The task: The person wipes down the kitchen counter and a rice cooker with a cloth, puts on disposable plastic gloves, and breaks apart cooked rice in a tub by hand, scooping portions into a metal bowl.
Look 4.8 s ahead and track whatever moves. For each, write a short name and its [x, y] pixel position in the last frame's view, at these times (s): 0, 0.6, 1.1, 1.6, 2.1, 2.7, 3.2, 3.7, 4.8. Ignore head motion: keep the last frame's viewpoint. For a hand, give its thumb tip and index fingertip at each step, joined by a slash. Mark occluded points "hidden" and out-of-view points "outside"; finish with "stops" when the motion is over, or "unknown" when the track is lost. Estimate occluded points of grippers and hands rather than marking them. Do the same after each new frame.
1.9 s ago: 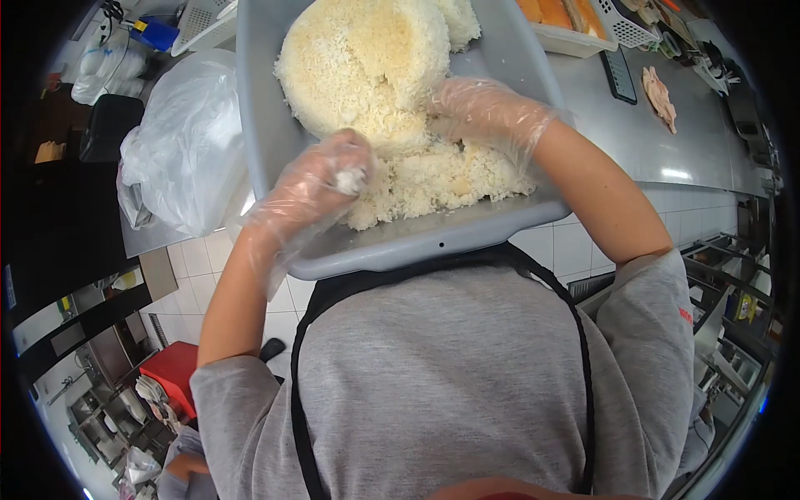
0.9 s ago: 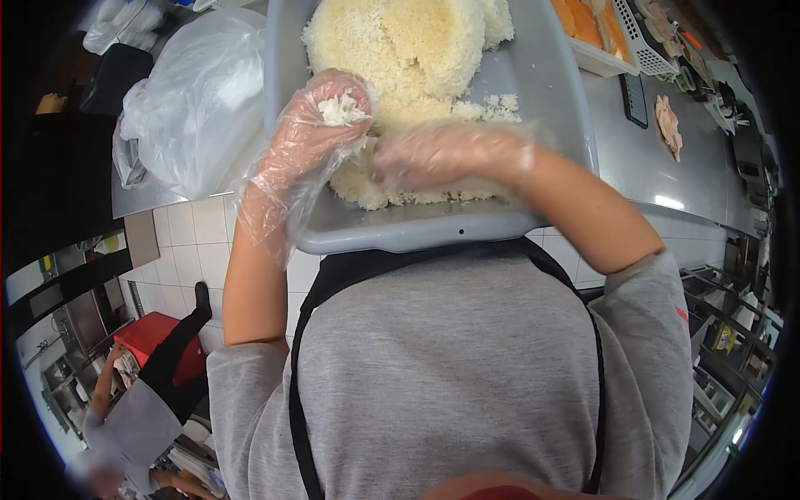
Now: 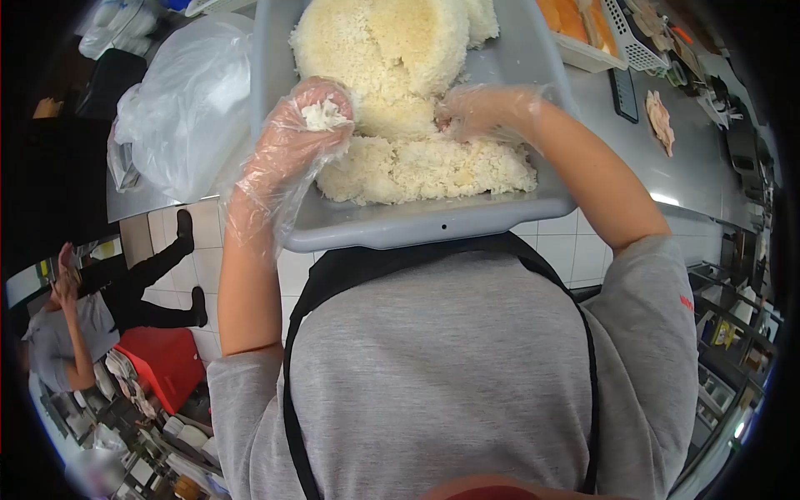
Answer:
small handful of white rice: [324, 116] [326, 115] [324, 114] [305, 110] [306, 111] hidden hidden hidden [134, 403]
loose cooked white rice: [425, 170] [425, 170] [416, 172] [418, 150] [421, 162] [464, 164] [426, 191] hidden hidden
left hand: [353, 132]/[346, 122] [353, 132]/[347, 119] [354, 133]/[343, 120] [348, 125]/[334, 110] [346, 124]/[332, 110] [405, 191]/[430, 162] [386, 174]/[383, 149] [121, 367]/[123, 361] [134, 408]/[131, 401]
right hand: [459, 138]/[445, 123] [456, 138]/[456, 119] [436, 179]/[426, 143] [451, 129]/[432, 100] [450, 83]/[451, 70] [489, 120]/[480, 105] [500, 92]/[489, 78] [120, 280]/[96, 262] [99, 345]/[99, 340]

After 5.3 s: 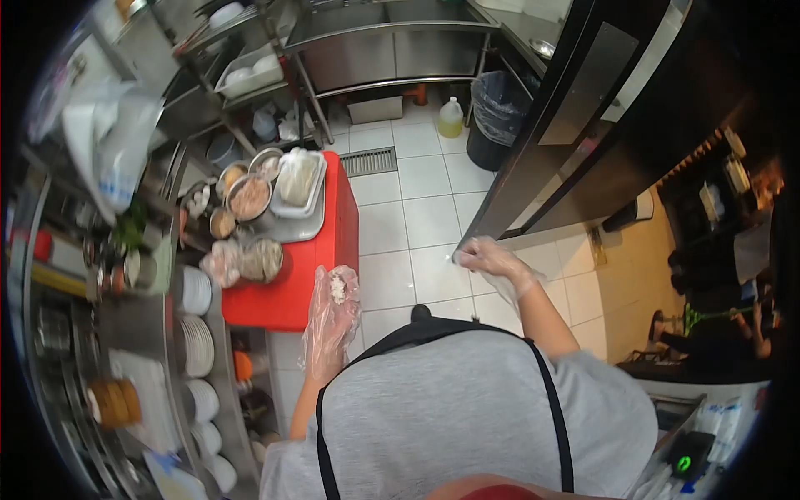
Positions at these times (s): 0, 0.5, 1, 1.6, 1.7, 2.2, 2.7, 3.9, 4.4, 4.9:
round metal bowl: [542, 49] [542, 49] [542, 49] [521, 58] [488, 76] [486, 234] [509, 438] outside outside outside
small handful of white rice: [338, 287] [315, 136] [365, 61] [397, 42] [414, 34] hidden hidden hidden hidden hidden
left hand: [317, 270]/[340, 271] [305, 127]/[319, 129] [359, 54]/[369, 58] [399, 34]/[405, 40] [419, 27]/[423, 32] [499, 200]/[498, 211] [536, 454]/[561, 467] outside unknown
right hand: [462, 260]/[465, 256] [434, 76]/[437, 82] [559, 56]/[559, 62] [525, 73]/[531, 77] [492, 86]/[506, 99] [485, 263]/[492, 270] [489, 461]/[490, 463] unknown

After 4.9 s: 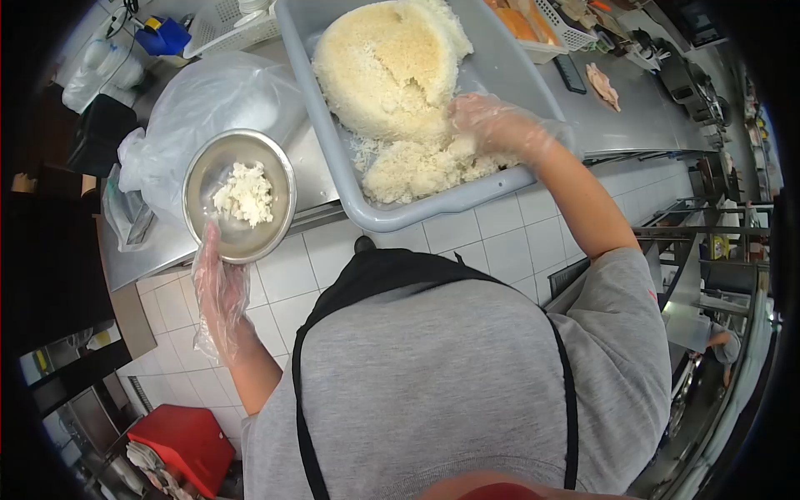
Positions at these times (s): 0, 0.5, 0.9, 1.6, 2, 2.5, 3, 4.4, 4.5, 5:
round metal bowl: [239, 196] [239, 198] [240, 203] [239, 215] [238, 212] [225, 209] [230, 212] [235, 209] [234, 211] [228, 209]
loose cooked white rice: [425, 169] [425, 169] [442, 162] [460, 137] [460, 137] [460, 153] [467, 149] [461, 145] stops
browned slab of rice crust: hidden hidden hidden hidden hidden hidden hidden [464, 66] [446, 49] [420, 36]
left hand: [211, 227]/[222, 218] [215, 231]/[224, 220] [220, 238]/[229, 227] [223, 244]/[229, 238] [222, 240]/[229, 233] [213, 239]/[217, 232] [218, 242]/[222, 235] [216, 240]/[221, 233] [218, 240]/[224, 233] [227, 255]/[203, 237]
right hand: [479, 147]/[457, 127] [411, 94]/[400, 56] [384, 167]/[356, 151] [391, 42]/[388, 7] [465, 76]/[453, 57] [507, 161]/[491, 136] [509, 138]/[486, 124] [467, 59]/[448, 36] [452, 32]/[432, 21] [459, 64]/[462, 50]

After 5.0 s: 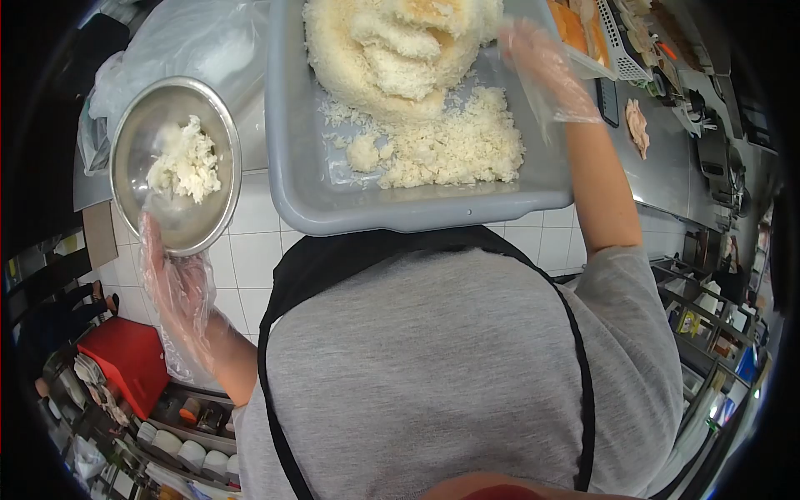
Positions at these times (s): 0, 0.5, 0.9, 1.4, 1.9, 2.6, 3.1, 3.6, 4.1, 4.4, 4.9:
round metal bowl: [175, 166] [307, 58] [346, 62] [412, 117] [383, 78] [365, 64] [363, 61] [359, 62] [407, 111] [407, 111] [371, 68]
loose cooked white rice: [452, 149] [444, 153] [438, 159] [465, 104] [404, 79] [384, 69] [379, 69] [374, 71] [411, 116] [401, 120] [385, 70]
left hand: [158, 233]/[140, 206] [290, 144]/[267, 104] [328, 90]/[281, 70] [387, 113]/[364, 97] [339, 103]/[334, 98] [323, 95]/[318, 83] [326, 85]/[319, 70] [337, 89]/[307, 69] [365, 137]/[356, 89] [361, 137]/[352, 80] [326, 119]/[302, 70]
right hand: [487, 51]/[498, 34] [477, 178]/[468, 133] [475, 192]/[442, 159] [461, 143]/[423, 103] [506, 85]/[501, 79] [372, 200]/[349, 152] [355, 204]/[310, 147] [467, 179]/[423, 136] [415, 147]/[394, 99] [393, 162]/[370, 105] [480, 91]/[476, 77]

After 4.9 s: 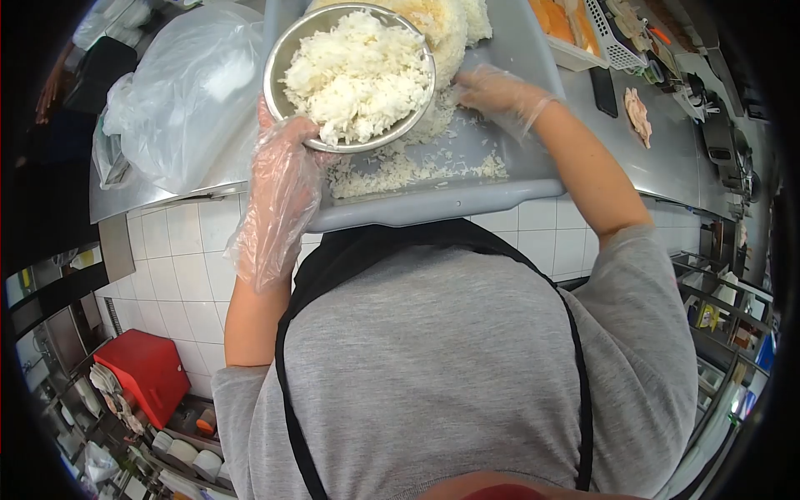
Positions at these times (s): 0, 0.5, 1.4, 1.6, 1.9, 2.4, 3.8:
round metal bowl: [350, 77] [338, 75] [337, 72] [338, 72] [336, 74] [340, 75] [371, 102]
loose cooked white rice: [358, 77] [347, 72] [343, 70] [346, 71] [344, 72] [348, 74] [361, 105]
left hand: [313, 125]/[292, 85] [302, 126]/[279, 86] [304, 127]/[276, 80] [305, 122]/[283, 84] [301, 123]/[272, 86] [305, 120]/[280, 80] [336, 130]/[323, 82]
right hand: [466, 91]/[462, 78] [368, 152]/[348, 133] [373, 146]/[354, 143] [369, 164]/[347, 158] [471, 151]/[462, 143] [476, 169]/[465, 151] [368, 138]/[344, 103]

